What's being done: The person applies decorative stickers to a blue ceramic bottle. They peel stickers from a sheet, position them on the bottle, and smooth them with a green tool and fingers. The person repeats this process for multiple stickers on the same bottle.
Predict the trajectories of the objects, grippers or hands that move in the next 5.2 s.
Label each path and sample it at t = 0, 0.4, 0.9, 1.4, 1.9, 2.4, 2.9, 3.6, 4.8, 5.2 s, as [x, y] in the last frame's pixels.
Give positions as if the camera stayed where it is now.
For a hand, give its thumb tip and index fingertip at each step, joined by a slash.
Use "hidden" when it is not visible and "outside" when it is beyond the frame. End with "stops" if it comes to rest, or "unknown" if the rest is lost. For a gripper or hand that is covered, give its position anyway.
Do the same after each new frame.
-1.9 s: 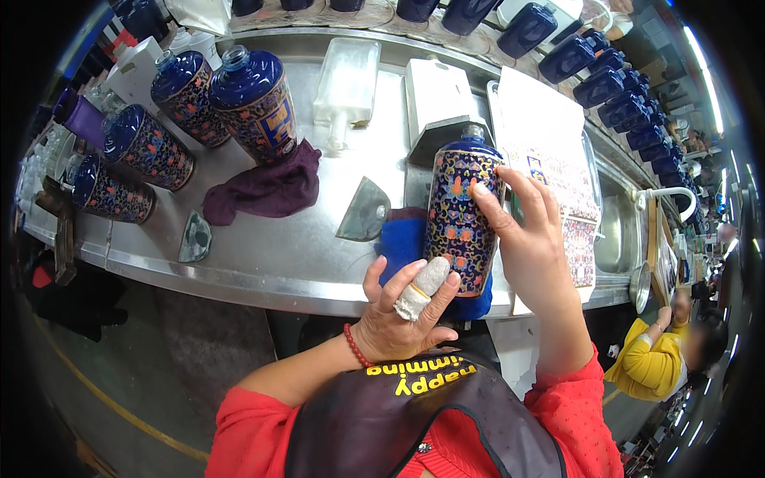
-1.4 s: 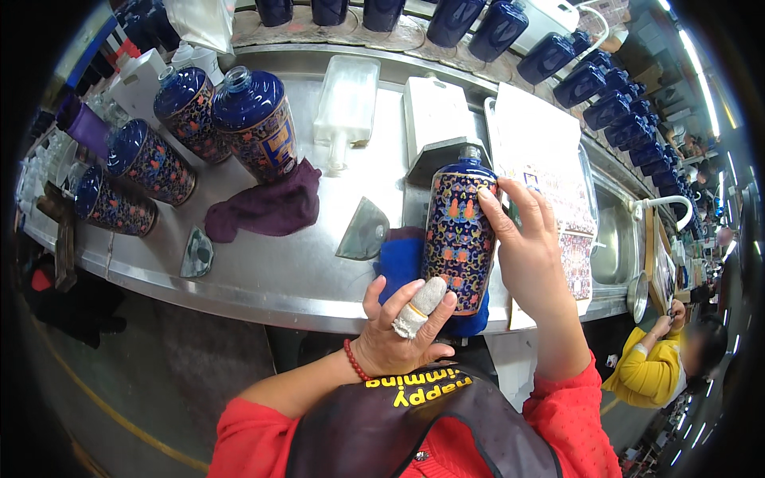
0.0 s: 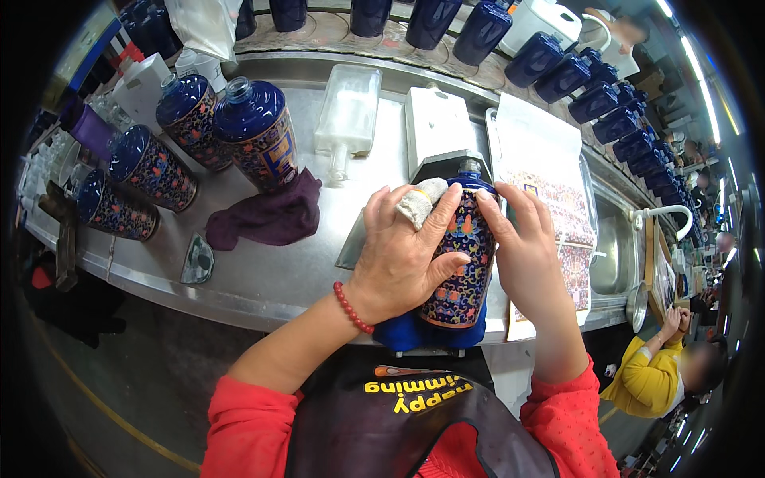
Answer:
left hand: [471, 262]/[455, 191] [468, 282]/[443, 193] [465, 307]/[442, 214] [459, 326]/[450, 246] [458, 324]/[449, 252] [456, 308]/[450, 245] [456, 315]/[461, 250] [460, 333]/[464, 280] [464, 248]/[466, 183] [461, 259]/[468, 181]
right hand: [503, 237]/[479, 195] [505, 244]/[483, 203] [501, 261]/[481, 222] [500, 280]/[478, 243] [498, 295]/[475, 264] [496, 295]/[473, 271] [459, 311]/[480, 258] [502, 236]/[509, 220] [487, 260]/[499, 217] [460, 306]/[487, 235]

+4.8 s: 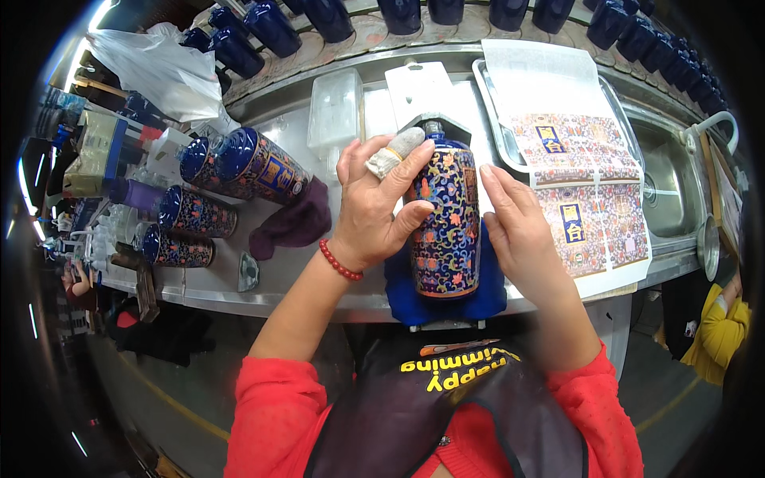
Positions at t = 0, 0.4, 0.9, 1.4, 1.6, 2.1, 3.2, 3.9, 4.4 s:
left hand: [439, 213]/[428, 147] [442, 225]/[429, 144] [443, 265]/[424, 146] [450, 278]/[433, 176] [453, 297]/[439, 201] [447, 301]/[429, 221] [454, 343]/[424, 269] [458, 348]/[430, 275] [454, 343]/[430, 277]
right hand: [488, 220]/[481, 170] [462, 274]/[473, 193] [466, 294]/[473, 192] [464, 271]/[466, 200] [466, 273]/[470, 200] [470, 274]/[474, 204] [473, 282]/[481, 212] [480, 307]/[449, 283] [477, 307]/[449, 283]

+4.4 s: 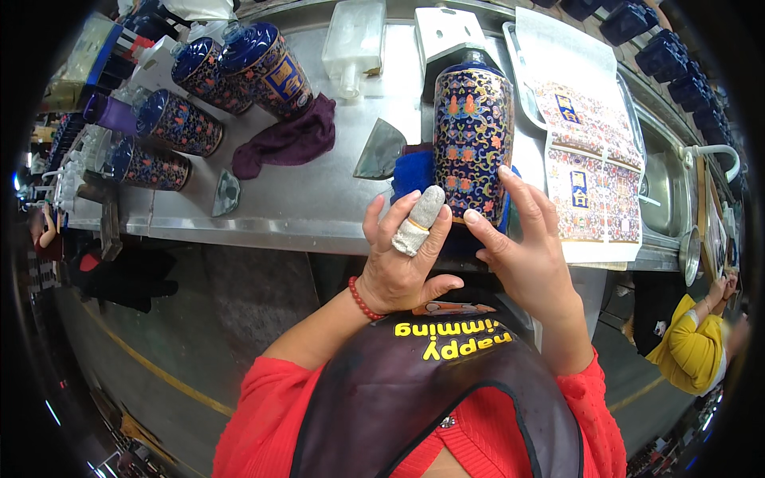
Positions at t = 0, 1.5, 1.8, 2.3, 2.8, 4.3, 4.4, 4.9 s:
green plastic scraper: hidden hidden hidden [544, 124] [509, 76] hidden hidden hidden
left hand: [463, 286]/[444, 210] [468, 141]/[440, 74] [467, 142]/[438, 76] [469, 141]/[440, 76] [469, 131]/[454, 72] [471, 143]/[480, 88] [476, 211]/[489, 153] [460, 227]/[484, 200]
right hand: [487, 251]/[470, 216] [488, 147]/[504, 92] [490, 148]/[504, 93] [530, 128]/[532, 86] [490, 53]/[490, 40] [511, 221]/[497, 184] [513, 227]/[495, 190] [506, 238]/[488, 210]

